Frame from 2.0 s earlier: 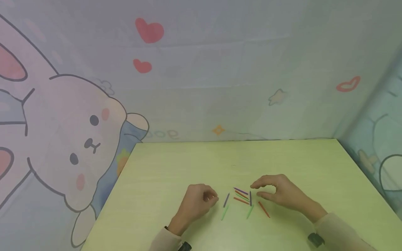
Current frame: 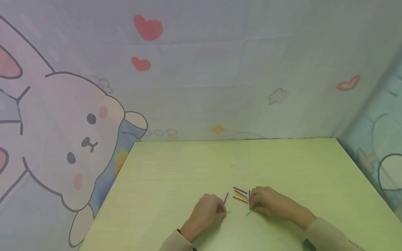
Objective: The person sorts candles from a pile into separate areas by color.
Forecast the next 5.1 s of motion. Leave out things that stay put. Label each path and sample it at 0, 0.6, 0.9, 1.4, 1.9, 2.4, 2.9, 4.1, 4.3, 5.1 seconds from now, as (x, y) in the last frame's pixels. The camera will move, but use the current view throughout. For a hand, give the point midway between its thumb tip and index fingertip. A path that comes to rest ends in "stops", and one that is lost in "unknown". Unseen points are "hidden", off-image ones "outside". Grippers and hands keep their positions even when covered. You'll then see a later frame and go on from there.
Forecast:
green candle: (227, 213) (227, 209) hidden hidden hidden (160, 166) (165, 169) stops
green candle: (249, 213) (249, 212) (250, 212) (249, 213) (250, 212) (250, 212) (250, 212) (250, 212) (250, 212) (250, 189)
left hand: (221, 208) (220, 204) (214, 196) (180, 166) (157, 157) (161, 163) (166, 166) stops
right hand: (247, 205) (247, 205) (247, 205) (247, 205) (248, 204) (248, 204) (248, 204) (248, 205) (248, 204) (247, 185)

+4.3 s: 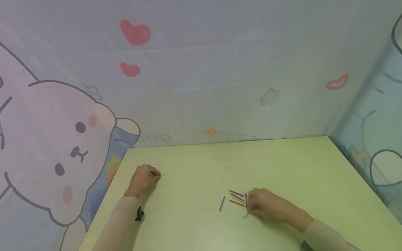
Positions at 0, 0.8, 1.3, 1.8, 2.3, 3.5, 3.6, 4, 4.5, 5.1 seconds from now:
green candle: (247, 215) (245, 192) (232, 168) (221, 161) (213, 157) (196, 163) (195, 164) (195, 164) (191, 168) (184, 173)
left hand: (161, 173) (163, 172) (179, 175) (194, 186) (212, 202) (231, 202) (231, 202) (230, 201) (230, 197) (229, 196)
right hand: (245, 207) (242, 188) (232, 167) (221, 159) (213, 155) (195, 161) (195, 161) (195, 161) (191, 165) (184, 168)

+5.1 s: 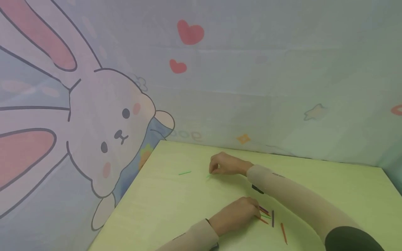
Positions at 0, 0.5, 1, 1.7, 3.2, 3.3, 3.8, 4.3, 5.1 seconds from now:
green candle: (210, 176) (206, 177) (198, 179) stops
green candle: (264, 216) (263, 216) (263, 216) (263, 216) (264, 219) (263, 219) (261, 221) (235, 186) (193, 174)
left hand: (252, 211) (251, 211) (250, 213) (251, 213) (250, 213) (250, 213) (250, 210) (228, 183) (190, 172)
right hand: (209, 171) (206, 172) (199, 173) (198, 174) (226, 166) (229, 167) (246, 166) (270, 178) (282, 192)

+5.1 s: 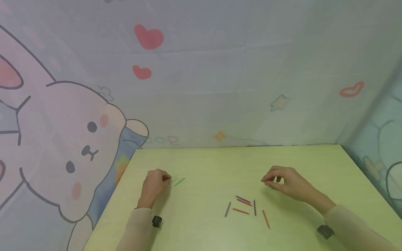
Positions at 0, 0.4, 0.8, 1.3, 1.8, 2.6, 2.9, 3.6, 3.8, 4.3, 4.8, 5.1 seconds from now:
red candle: (241, 211) (241, 211) (241, 211) (241, 211) (241, 211) (241, 211) (241, 211) (243, 214) (243, 215) (243, 215) (240, 209) (233, 188)
left hand: (170, 176) (171, 178) (171, 179) (171, 179) (173, 177) (211, 191) (226, 199) (240, 209) (241, 210) (240, 209) (237, 203) (229, 185)
right hand: (259, 180) (258, 182) (257, 184) (257, 186) (256, 190) (256, 196) (257, 204) (260, 214) stops

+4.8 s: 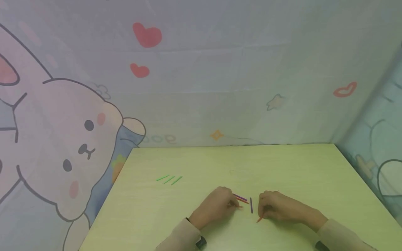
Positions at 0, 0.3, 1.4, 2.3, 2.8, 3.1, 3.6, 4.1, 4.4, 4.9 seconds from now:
red candle: (237, 206) (230, 186) (217, 168) stops
red candle: (260, 219) (260, 219) (260, 219) (260, 219) (258, 218) (259, 218) (259, 218) (256, 206) (257, 199) (256, 193)
left hand: (234, 201) (226, 183) (216, 166) (216, 166) (215, 166) (216, 167) (219, 170) (227, 179) (229, 183) (231, 187)
right hand: (256, 212) (256, 212) (257, 213) (258, 212) (257, 212) (256, 212) (255, 212) (252, 200) (253, 196) (253, 190)

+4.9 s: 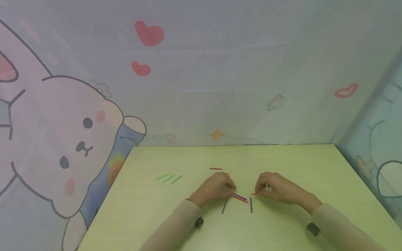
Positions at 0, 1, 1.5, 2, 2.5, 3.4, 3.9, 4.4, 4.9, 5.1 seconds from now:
red candle: (256, 193) (247, 180) (238, 173) (231, 170) stops
purple candle: (240, 197) (241, 200) (241, 201) (240, 204) stops
left hand: (231, 187) (232, 193) (231, 195) (229, 198) (228, 199) (228, 200) (229, 201) (229, 200) (228, 199) (227, 197)
right hand: (253, 190) (243, 177) (235, 171) (229, 168) (227, 166) (226, 165) (226, 166) (226, 163) (232, 163) (235, 164)

